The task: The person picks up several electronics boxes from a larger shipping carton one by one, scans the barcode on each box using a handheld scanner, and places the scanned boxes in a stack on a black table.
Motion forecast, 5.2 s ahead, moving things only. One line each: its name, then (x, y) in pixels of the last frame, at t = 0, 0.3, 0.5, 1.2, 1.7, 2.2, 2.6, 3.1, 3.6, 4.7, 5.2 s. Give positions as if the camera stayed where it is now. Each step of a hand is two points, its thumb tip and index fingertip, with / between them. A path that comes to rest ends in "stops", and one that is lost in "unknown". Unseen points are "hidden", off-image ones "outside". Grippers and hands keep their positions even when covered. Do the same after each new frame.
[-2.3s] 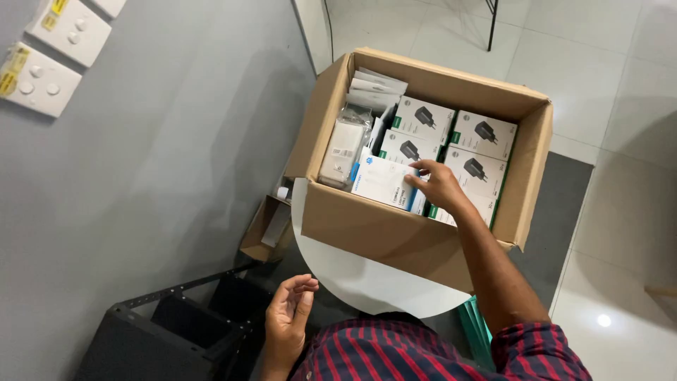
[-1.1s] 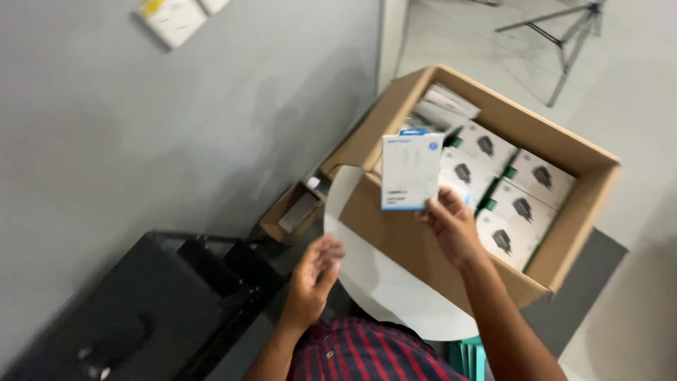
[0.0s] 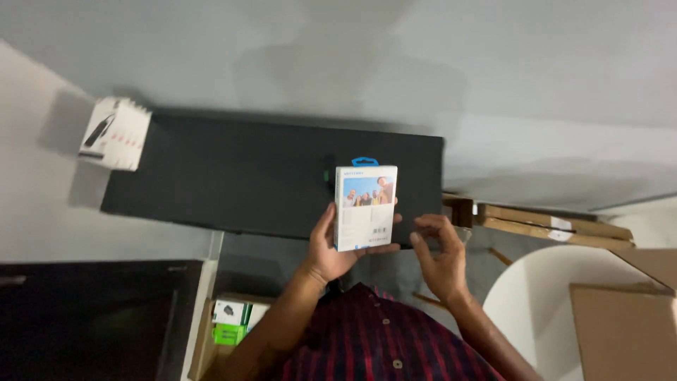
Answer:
white and blue Vention box with white cable picture: (366, 207) (323, 195) (305, 191) (282, 175) (259, 159) (258, 159) (258, 160) (256, 162) (254, 171) (261, 183) (144, 199)
black handheld barcode scanner: (363, 185) (363, 185) (363, 185) (350, 177) (345, 201) (334, 208) (334, 211) (348, 182) (367, 185) stops
left hand: (331, 198)/(372, 187) (287, 195)/(318, 190) (294, 199)/(301, 190) (279, 184)/(280, 176) (240, 169)/(255, 153) (223, 171)/(249, 150) (224, 172)/(248, 151) (218, 166)/(253, 155) (220, 179)/(250, 168) (276, 205)/(238, 186) (176, 201)/(124, 198)
right hand: (414, 233)/(419, 221) (349, 229)/(358, 200) (340, 221)/(341, 196) (363, 199)/(360, 169) (339, 228)/(350, 233) (329, 233)/(346, 240) (329, 235)/(343, 240) (349, 206)/(367, 196) (373, 205)/(379, 182) (287, 216)/(284, 199) (200, 221)/(180, 195)

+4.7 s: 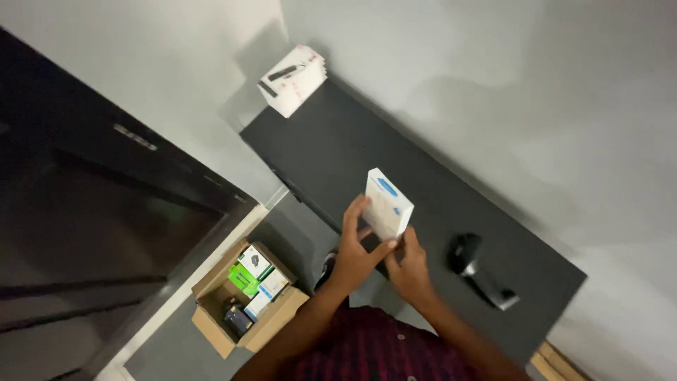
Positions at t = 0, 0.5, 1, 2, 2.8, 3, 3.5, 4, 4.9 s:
white and blue Vention box with white cable picture: (386, 206) (279, 152) (271, 114) (263, 115) (277, 124) (310, 142) (337, 125) (331, 122) (303, 144)
left hand: (396, 242)/(369, 199) (306, 172)/(264, 139) (294, 135)/(259, 106) (291, 131)/(250, 101) (297, 148)/(259, 109) (323, 170)/(289, 125) (313, 160)/(287, 131) (300, 157)/(281, 136) (282, 161)/(255, 151)
right hand: (385, 246)/(391, 230) (313, 202)/(312, 169) (333, 201)/(334, 176) (328, 199)/(329, 180) (319, 189)/(324, 171) (322, 162)/(347, 142) (361, 125)/(366, 119) (356, 118)/(360, 113) (332, 142)/(338, 138)

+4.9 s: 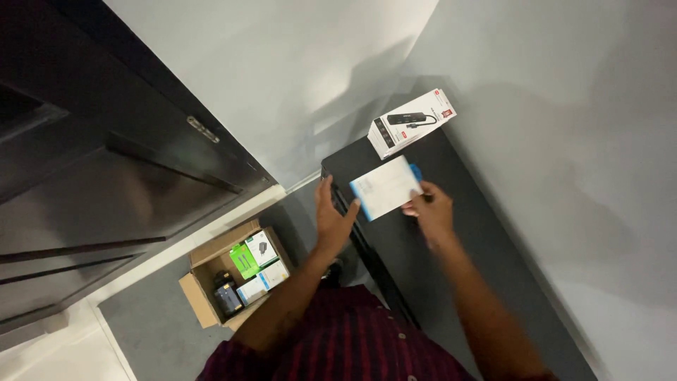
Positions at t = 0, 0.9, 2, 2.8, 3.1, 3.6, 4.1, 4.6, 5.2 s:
white and blue Vention box with white cable picture: (386, 188) (403, 192) (429, 156) (426, 156) (430, 159) stops
left hand: (359, 201)/(329, 175) (381, 198)/(365, 172) (422, 190)/(395, 167) (412, 196)/(390, 172) (411, 210)/(398, 187) (430, 291)/(433, 275) outside outside outside
right hand: (416, 193)/(418, 185) (437, 190)/(437, 187) (438, 150)/(444, 131) (440, 142)/(454, 130) (459, 150)/(474, 140) (522, 328)/(522, 302) outside outside outside

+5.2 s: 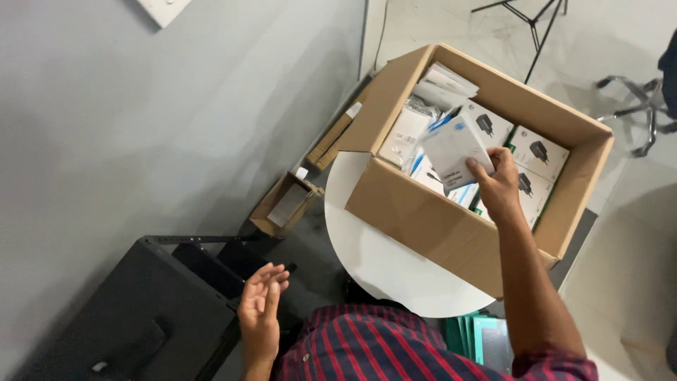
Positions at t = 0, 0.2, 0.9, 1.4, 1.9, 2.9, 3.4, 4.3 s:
white and blue Vention box with white cable picture: (457, 151) (387, 163) (121, 375) outside outside outside outside outside
black handheld barcode scanner: (127, 355) (127, 355) (127, 355) (156, 331) (143, 329) outside outside outside
left hand: (273, 284)/(272, 266) (274, 278)/(269, 255) outside outside outside outside outside outside
right hand: (470, 159)/(483, 155) (400, 182)/(404, 172) (143, 378)/(143, 361) (172, 342)/(135, 328) (172, 336)/(155, 318) outside outside outside

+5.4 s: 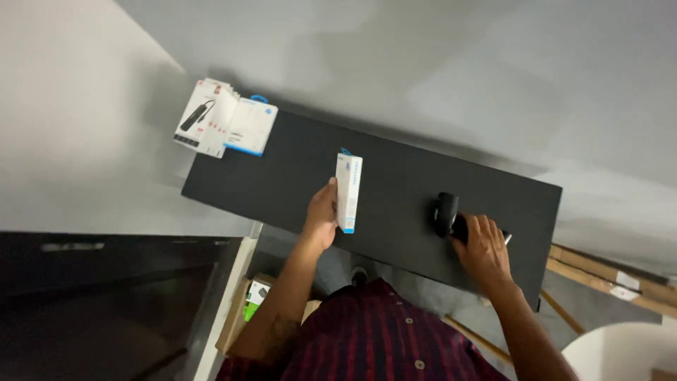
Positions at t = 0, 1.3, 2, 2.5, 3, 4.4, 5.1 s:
white and blue Vention box with white cable picture: (348, 193) (285, 145) (253, 120) (252, 120) (254, 118) (237, 158) (237, 158)
black handheld barcode scanner: (457, 220) (428, 233) stops
left hand: (335, 177)/(348, 186) (275, 162)/(254, 155) (280, 149)/(251, 147) (280, 148)/(254, 148) (276, 149)/(258, 148) (284, 238)/(280, 232) outside/(619, 379)
right hand: (454, 246)/(467, 225) (320, 127)/(324, 118) (285, 101)/(289, 95) (283, 103)/(288, 97) (284, 101)/(287, 95) (327, 179)/(321, 159) outside

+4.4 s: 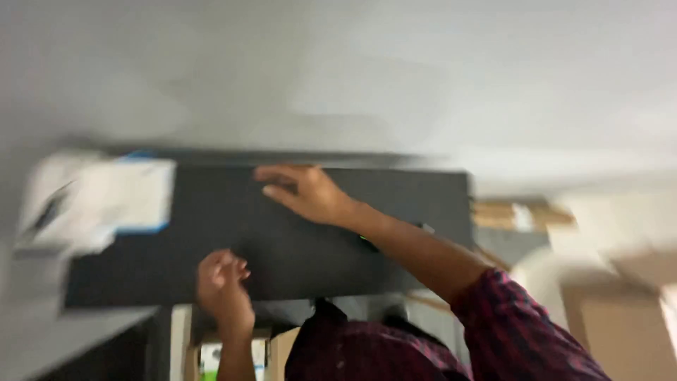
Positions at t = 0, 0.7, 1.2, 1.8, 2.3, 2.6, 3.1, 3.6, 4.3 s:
white and blue Vention box with black cable picture: hidden outside outside outside (580, 332) (444, 302) (352, 286) (320, 258) (312, 248)
black handheld barcode scanner: (388, 221) (388, 221) (388, 221) (388, 221) (388, 221) (388, 221) (390, 230) (427, 268) (415, 290)
left hand: (232, 261)/(226, 256) (568, 325)/(567, 320) outside outside (535, 328)/(523, 282) (414, 295)/(396, 257) (341, 280)/(319, 247) (310, 254)/(292, 227) (304, 245)/(288, 222)
right hand: (269, 192)/(257, 169) outside outside outside (537, 319)/(543, 302) (447, 264)/(454, 248) (403, 240)/(403, 212) (406, 283)/(408, 285) (400, 309)/(398, 304)

